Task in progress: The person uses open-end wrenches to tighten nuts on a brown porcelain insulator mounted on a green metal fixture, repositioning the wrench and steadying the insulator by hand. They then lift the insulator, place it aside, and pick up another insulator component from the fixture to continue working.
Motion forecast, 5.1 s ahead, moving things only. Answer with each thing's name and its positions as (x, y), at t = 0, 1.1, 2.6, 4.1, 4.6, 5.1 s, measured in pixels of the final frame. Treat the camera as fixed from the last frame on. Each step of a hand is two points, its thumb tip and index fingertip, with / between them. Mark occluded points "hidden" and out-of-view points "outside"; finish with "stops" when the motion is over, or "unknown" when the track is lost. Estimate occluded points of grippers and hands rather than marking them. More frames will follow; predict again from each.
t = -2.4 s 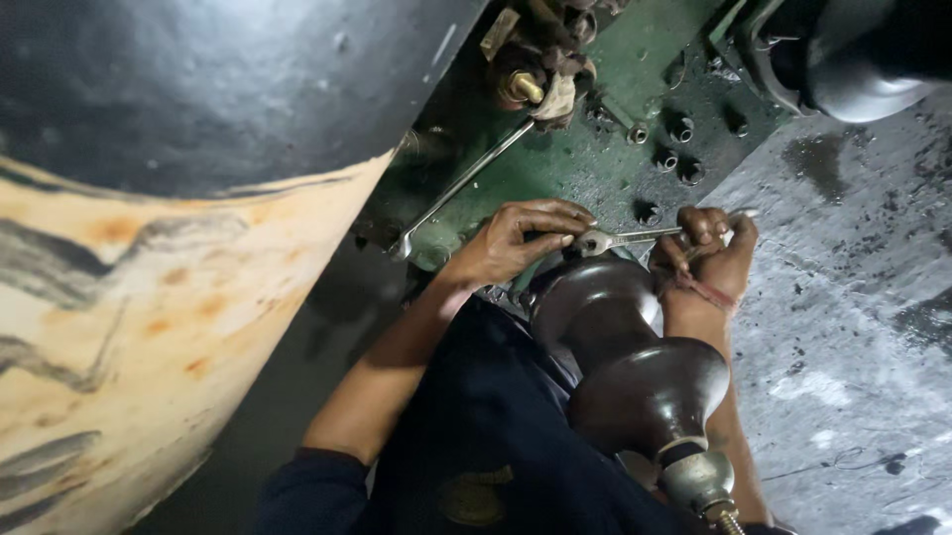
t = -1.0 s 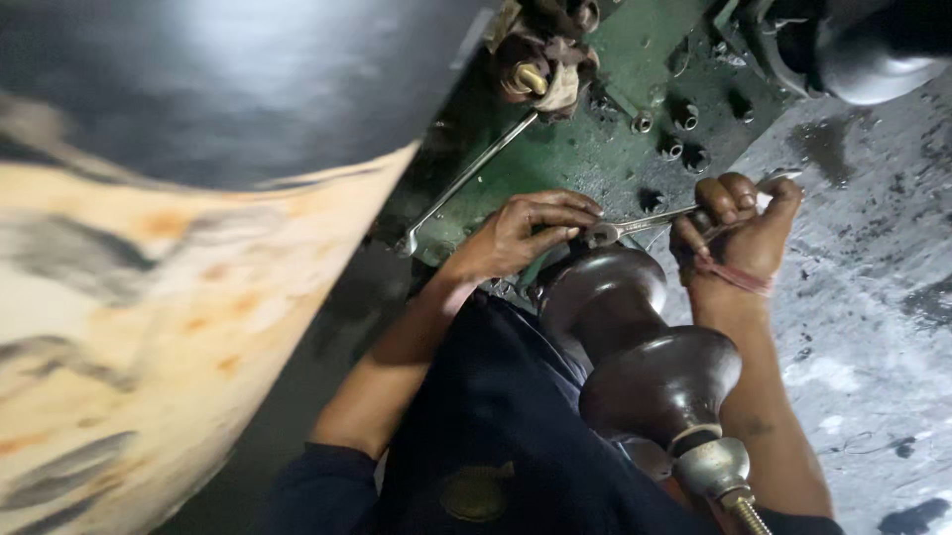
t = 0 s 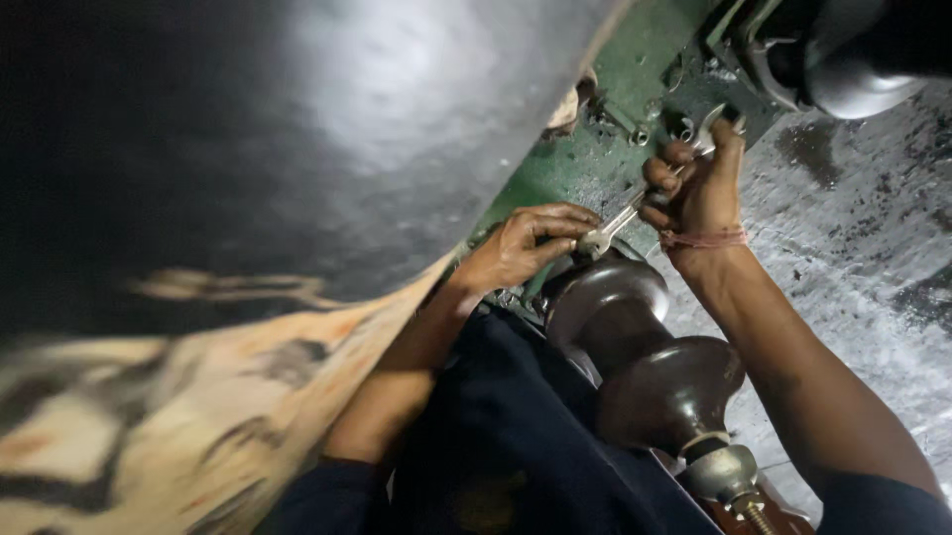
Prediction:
silver open-end wrench: (654, 184) (662, 236) (696, 196) (643, 183) (709, 199) (661, 234)
right hand: (733, 129)/(688, 174) (730, 217)/(708, 232) (821, 142)/(749, 192) (679, 126)/(656, 176) (829, 145)/(761, 195) (731, 208)/(711, 227)

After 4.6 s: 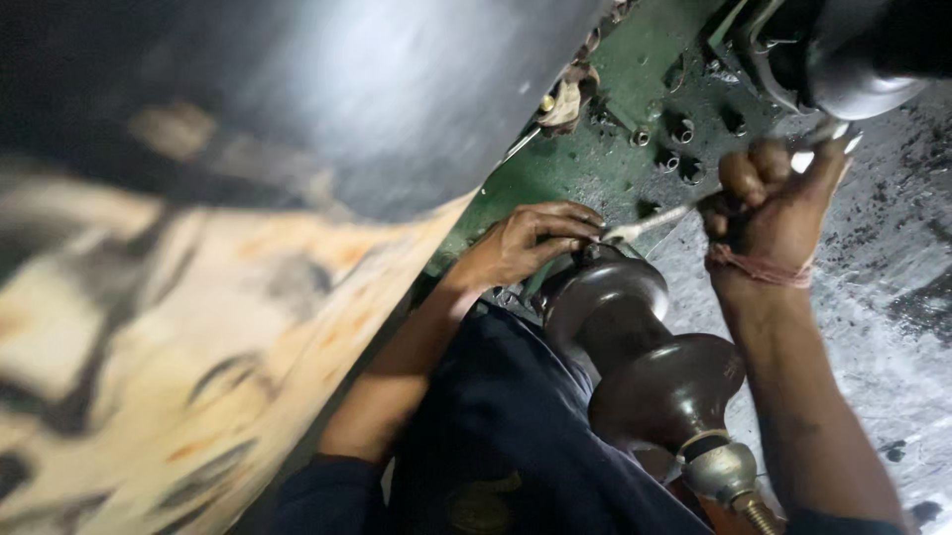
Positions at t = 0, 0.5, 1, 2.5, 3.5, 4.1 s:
silver open-end wrench: (711, 198) (663, 236) (547, 236) (648, 187) (660, 243) (672, 216)
left hand: (581, 249)/(598, 237) (576, 250)/(596, 239) (573, 247)/(591, 238) (573, 245)/(571, 243) (571, 251)/(591, 241) (577, 252)/(599, 239)
right hand: (832, 143)/(763, 193) (733, 211)/(713, 228) (579, 239)/(572, 211) (638, 172)/(608, 182) (722, 230)/(695, 241) (750, 181)/(708, 206)

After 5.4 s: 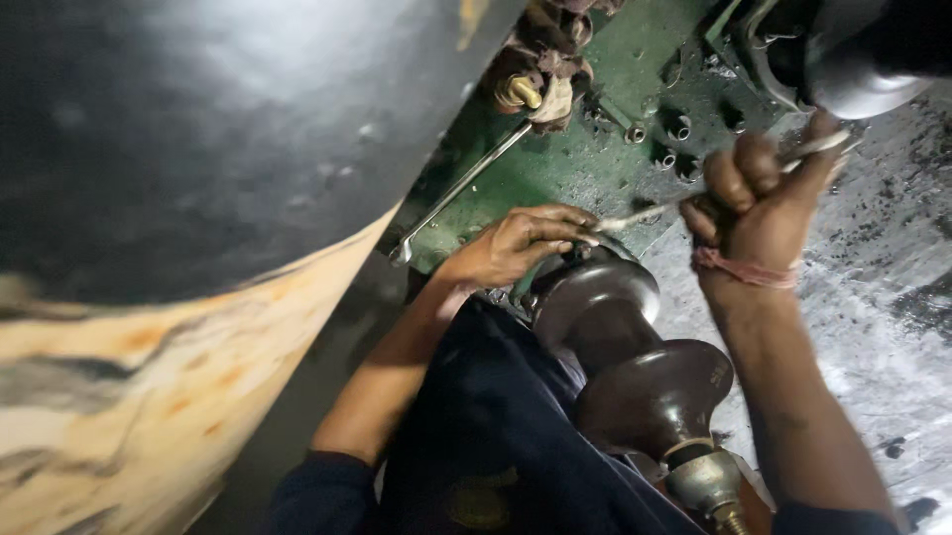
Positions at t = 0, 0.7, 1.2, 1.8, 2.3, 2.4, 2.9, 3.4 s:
silver open-end wrench: (707, 193) (659, 213) (689, 164) (655, 231) (647, 219) (703, 204) (650, 237) (586, 230)
right hand: (844, 141)/(768, 202) (737, 153)/(705, 190) (800, 123)/(720, 183) (730, 192)/(695, 212) (608, 254)/(615, 250) (827, 159)/(747, 210) (723, 211)/(693, 225) (639, 203)/(561, 244)

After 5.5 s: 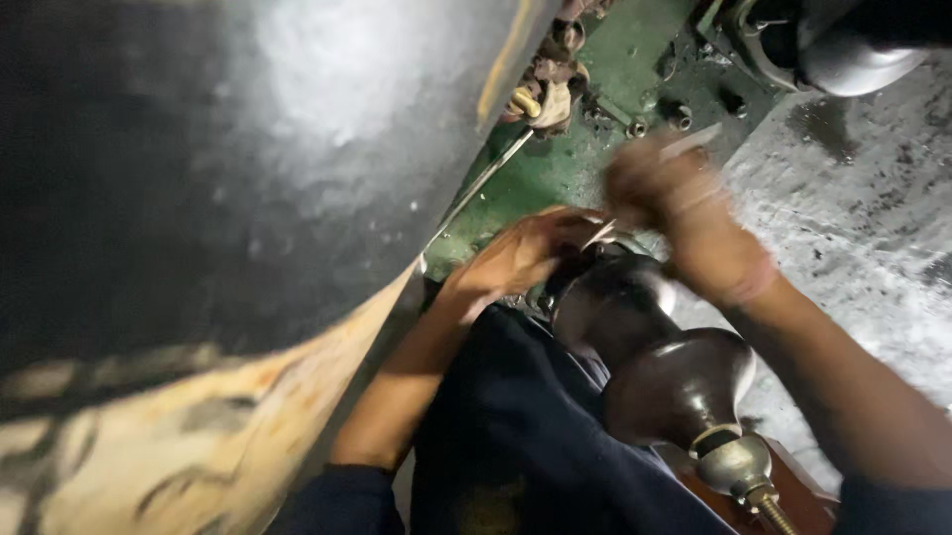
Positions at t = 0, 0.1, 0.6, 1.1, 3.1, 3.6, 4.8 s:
silver open-end wrench: (644, 193) (710, 195) (669, 244) (671, 219) (617, 199) (665, 235) (710, 215)
right hand: (652, 248)/(626, 224) (807, 145)/(752, 195) (743, 227)/(719, 241) (748, 160)/(711, 200) (621, 240)/(591, 254) (736, 206)/(718, 223) (803, 171)/(752, 210)

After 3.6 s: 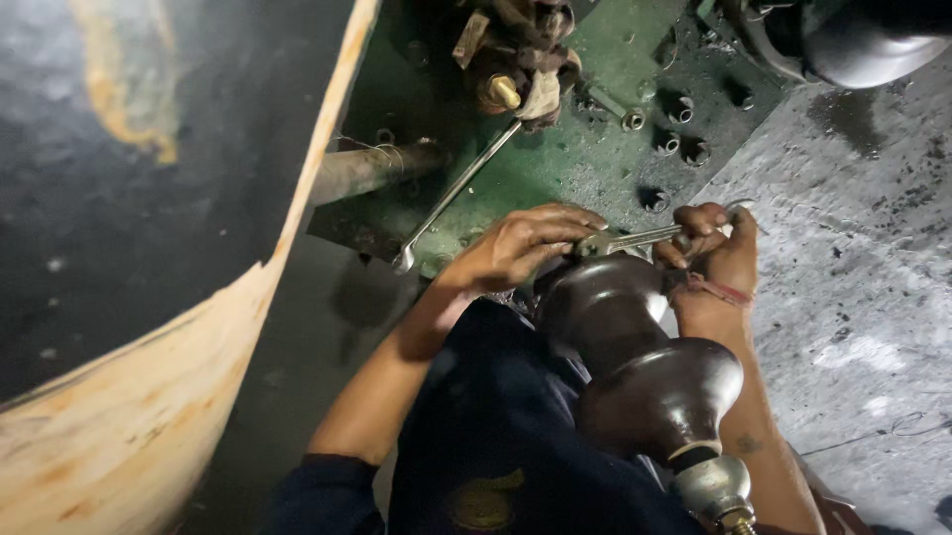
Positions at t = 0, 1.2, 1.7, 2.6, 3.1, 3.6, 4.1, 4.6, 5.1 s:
silver open-end wrench: (666, 233) (711, 215) (672, 234) (661, 173) (654, 230) (674, 223) (701, 214) (663, 233) (527, 226)
right hand: (742, 204)/(722, 222) (812, 169)/(756, 209) (755, 205)/(734, 224) (669, 208)/(637, 216) (729, 188)/(710, 216) (455, 248)/(449, 224) (796, 169)/(747, 205) (735, 208)/(706, 226) (511, 250)/(497, 251)

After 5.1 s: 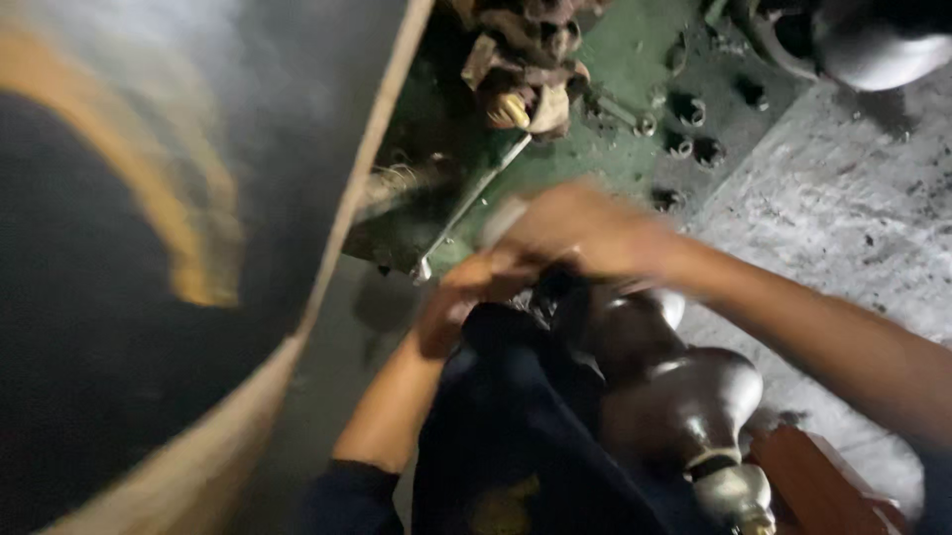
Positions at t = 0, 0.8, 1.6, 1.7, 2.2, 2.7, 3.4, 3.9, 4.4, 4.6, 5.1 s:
silver open-end wrench: (543, 238) (685, 245) (668, 203) (616, 179) (725, 182) (689, 244) (695, 212) (711, 191) (731, 165) (722, 229) (669, 264)
left hand: (572, 264)/(600, 245) (584, 264)/(601, 246) (575, 263)/(598, 244) (573, 263)/(594, 243) (586, 271)/(600, 247) (594, 258)/(595, 247) (596, 263)/(595, 245) (567, 279)/(565, 255) (584, 263)/(599, 243) (589, 262)/(607, 242) (588, 259)/(598, 243)
right hand: (528, 263)/(515, 263) (769, 217)/(742, 242) (752, 111)/(704, 159) (578, 180)/(576, 196) (830, 150)/(760, 194) (767, 215)/(744, 239) (791, 147)/(747, 197) (474, 247)/(507, 264) (879, 120)/(793, 188) (816, 193)/(772, 227) (745, 247)/(699, 251)

